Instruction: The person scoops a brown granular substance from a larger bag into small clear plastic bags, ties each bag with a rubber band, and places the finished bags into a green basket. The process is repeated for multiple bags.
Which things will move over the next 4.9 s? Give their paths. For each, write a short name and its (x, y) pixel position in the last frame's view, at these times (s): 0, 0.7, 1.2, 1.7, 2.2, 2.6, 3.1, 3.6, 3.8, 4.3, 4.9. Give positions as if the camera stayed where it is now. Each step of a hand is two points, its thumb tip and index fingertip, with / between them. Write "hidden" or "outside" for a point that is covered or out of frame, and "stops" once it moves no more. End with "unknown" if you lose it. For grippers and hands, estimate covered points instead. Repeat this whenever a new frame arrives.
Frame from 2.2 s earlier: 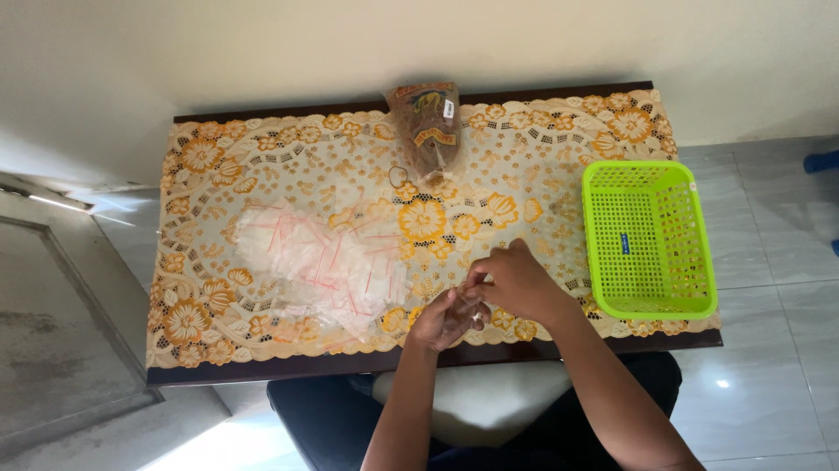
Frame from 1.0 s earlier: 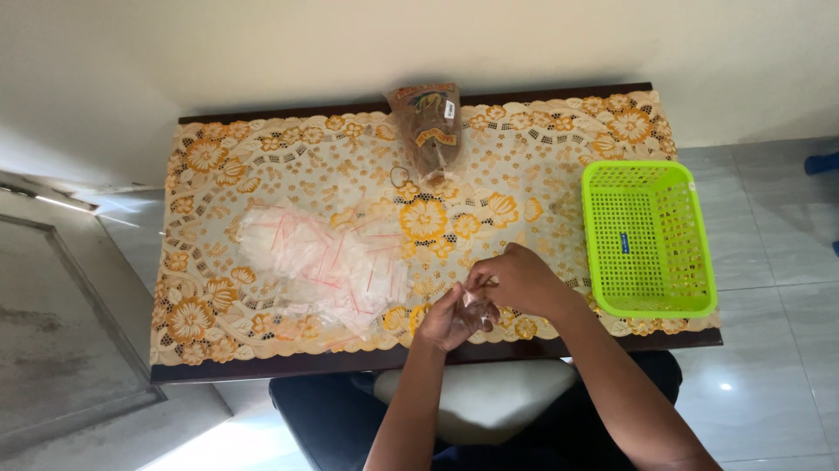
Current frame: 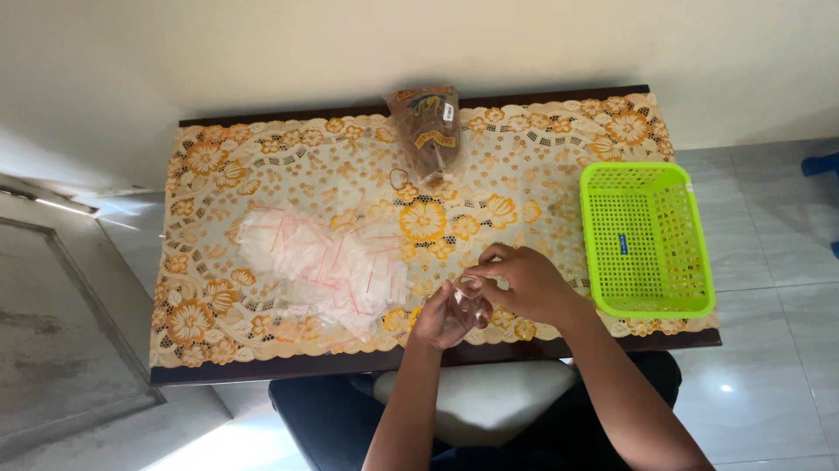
small clear zip bag: (468, 304) (466, 302) (467, 302) (463, 303) (463, 302) (463, 302) (462, 301) (463, 299) (464, 301) (465, 305) (438, 292)
left hand: (447, 279)/(477, 285) (445, 279)/(478, 287) (446, 278)/(478, 286) (446, 275)/(481, 280) (442, 276)/(488, 277) (443, 272)/(482, 281) (437, 266)/(481, 287) (445, 262)/(478, 291) (445, 261)/(481, 289) (443, 263)/(495, 274) (413, 269)/(457, 274)
right hand: (479, 280)/(465, 273) (475, 287)/(463, 275) (474, 288)/(464, 276) (459, 307)/(457, 291) (456, 312)/(462, 294) (458, 306)/(463, 293) (469, 286)/(466, 287) (464, 280)/(470, 302) (465, 294)/(462, 298) (471, 292)/(474, 298) (441, 204)/(438, 198)

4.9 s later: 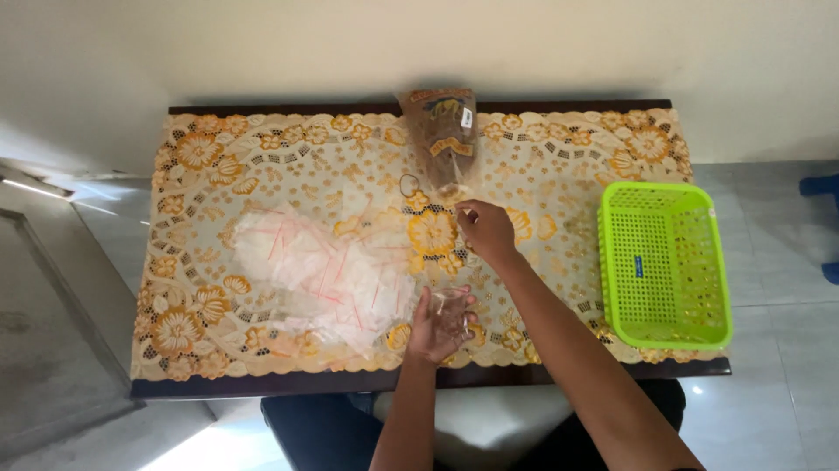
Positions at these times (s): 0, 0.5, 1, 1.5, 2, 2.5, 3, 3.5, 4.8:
small clear zip bag: (450, 311) (450, 309) (451, 311) (454, 315) (480, 334) (486, 344) (503, 355) (502, 356) (506, 361)
brown rubber band: hidden hidden (453, 194) (478, 225) (493, 328) (499, 342) hidden hidden hidden
left hand: (424, 286)/(469, 292) (432, 284)/(470, 291) (432, 285)/(474, 292) (433, 288)/(474, 297) (457, 310)/(493, 318) (468, 319)/(501, 328) (486, 329)/(517, 332) (484, 317)/(520, 320) (484, 309)/(536, 333)
right hand: (457, 218)/(453, 211) (444, 202)/(455, 209) (460, 200)/(463, 194) (489, 222)/(490, 223) (507, 319)/(505, 319) (513, 342)/(514, 340) (504, 353)/(509, 351) (505, 352)/(511, 348) (517, 345)/(509, 342)

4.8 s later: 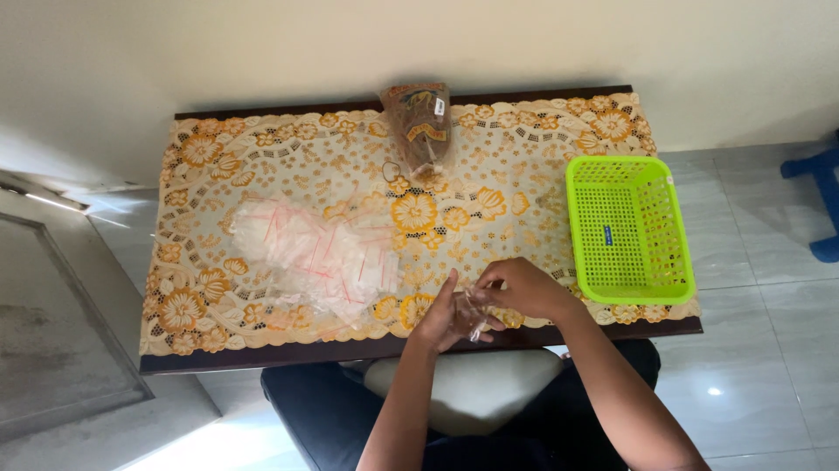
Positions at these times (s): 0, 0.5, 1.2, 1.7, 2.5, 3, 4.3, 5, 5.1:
small clear zip bag: (473, 313) (479, 312) (478, 313) (473, 309) (469, 304) (466, 304) (426, 267) (432, 271) (432, 270)
brown rubber band: hidden hidden hidden hidden hidden hidden (423, 176) (433, 180) (439, 184)
left hand: (452, 267)/(503, 291) (469, 272)/(505, 302) (468, 274)/(507, 299) (462, 273)/(501, 282) (458, 265)/(498, 283) (450, 266)/(489, 287) (411, 250)/(440, 252) stops
right hand: (480, 294)/(475, 294) (480, 295)/(493, 274) (481, 297)/(484, 280) (478, 296)/(481, 292) (470, 278)/(476, 305) (476, 281)/(476, 293) (428, 173)/(434, 180) (443, 183)/(445, 179) (446, 187)/(450, 183)

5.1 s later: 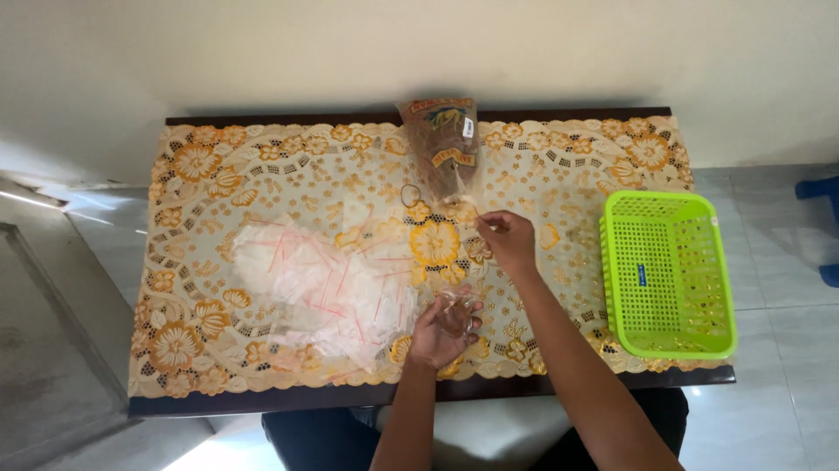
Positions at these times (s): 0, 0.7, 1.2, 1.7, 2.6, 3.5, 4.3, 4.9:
small clear zip bag: (456, 313) (483, 350) (498, 386) (497, 378) (504, 373) (509, 355) (514, 363) (495, 372)
brown rubber band: (468, 221) (500, 340) (520, 383) (520, 372) (520, 373) (520, 356) hidden hidden
left hand: (439, 295)/(471, 290) (455, 326)/(499, 322) (480, 350)/(501, 369) (474, 353)/(514, 349) (487, 347)/(518, 352) (492, 321)/(510, 335) (501, 328)/(516, 348) (486, 342)/(488, 371)
right hand: (477, 225)/(481, 220) (527, 341)/(524, 332) (534, 387)/(530, 372) (534, 374)/(529, 363) (538, 378)/(536, 363) (540, 359)/(517, 342) (536, 354)/(524, 347) (509, 358)/(504, 351)

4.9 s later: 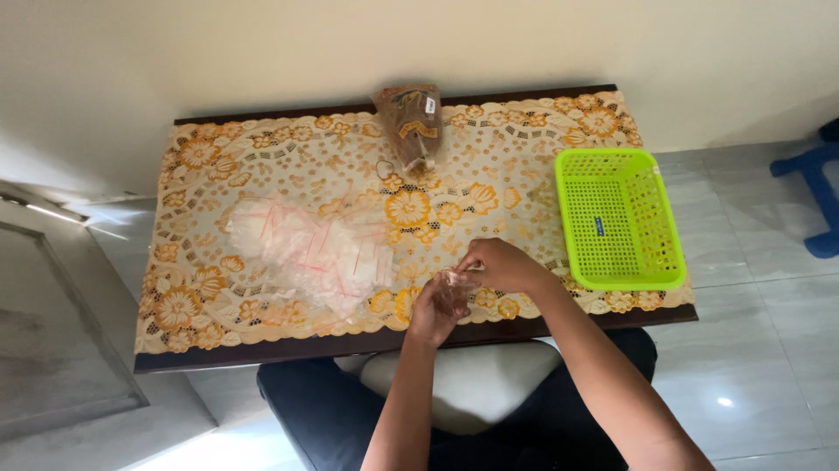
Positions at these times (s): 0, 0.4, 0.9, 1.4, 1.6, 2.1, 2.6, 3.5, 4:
small clear zip bag: (451, 292) (451, 285) (454, 288) (455, 283) (456, 283) (454, 289) (458, 274) (461, 285) (471, 253)
left hand: (442, 265)/(445, 292) (438, 256)/(441, 291) (442, 263)/(449, 292) (440, 256)/(447, 293) (442, 255)/(450, 291) (439, 263)/(470, 266) (455, 265)/(462, 257) (454, 266)/(460, 262) (419, 252)/(444, 250)
right hand: (462, 277)/(459, 275) (473, 278)/(460, 275) (482, 270)/(458, 266) (486, 261)/(465, 258) (483, 264)/(460, 258) (481, 293)/(458, 277) (468, 271)/(464, 271) (474, 266)/(472, 267) (504, 249)/(503, 255)

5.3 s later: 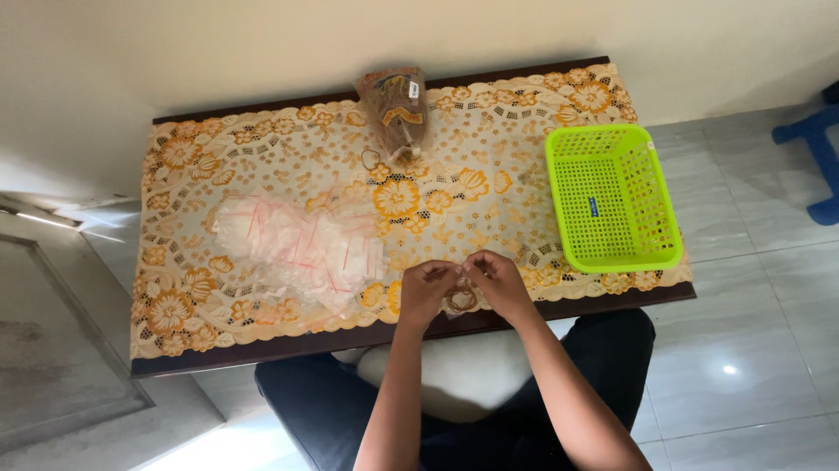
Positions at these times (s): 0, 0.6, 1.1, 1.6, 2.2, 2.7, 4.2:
small clear zip bag: (461, 292) (458, 290) (460, 290) (457, 291) (454, 284) (457, 280) (459, 270)
left hand: (461, 266)/(462, 266) (455, 267)/(456, 263) (455, 268)/(458, 264) (461, 266)/(461, 263) (448, 259)/(453, 259) (445, 255)/(455, 255) (453, 259)/(452, 246)
right hand: (467, 264)/(462, 270) (464, 267)/(458, 267) (469, 263)/(465, 267) (468, 259)/(464, 266) (459, 255)/(458, 260) (470, 247)/(457, 262) (479, 242)/(464, 258)

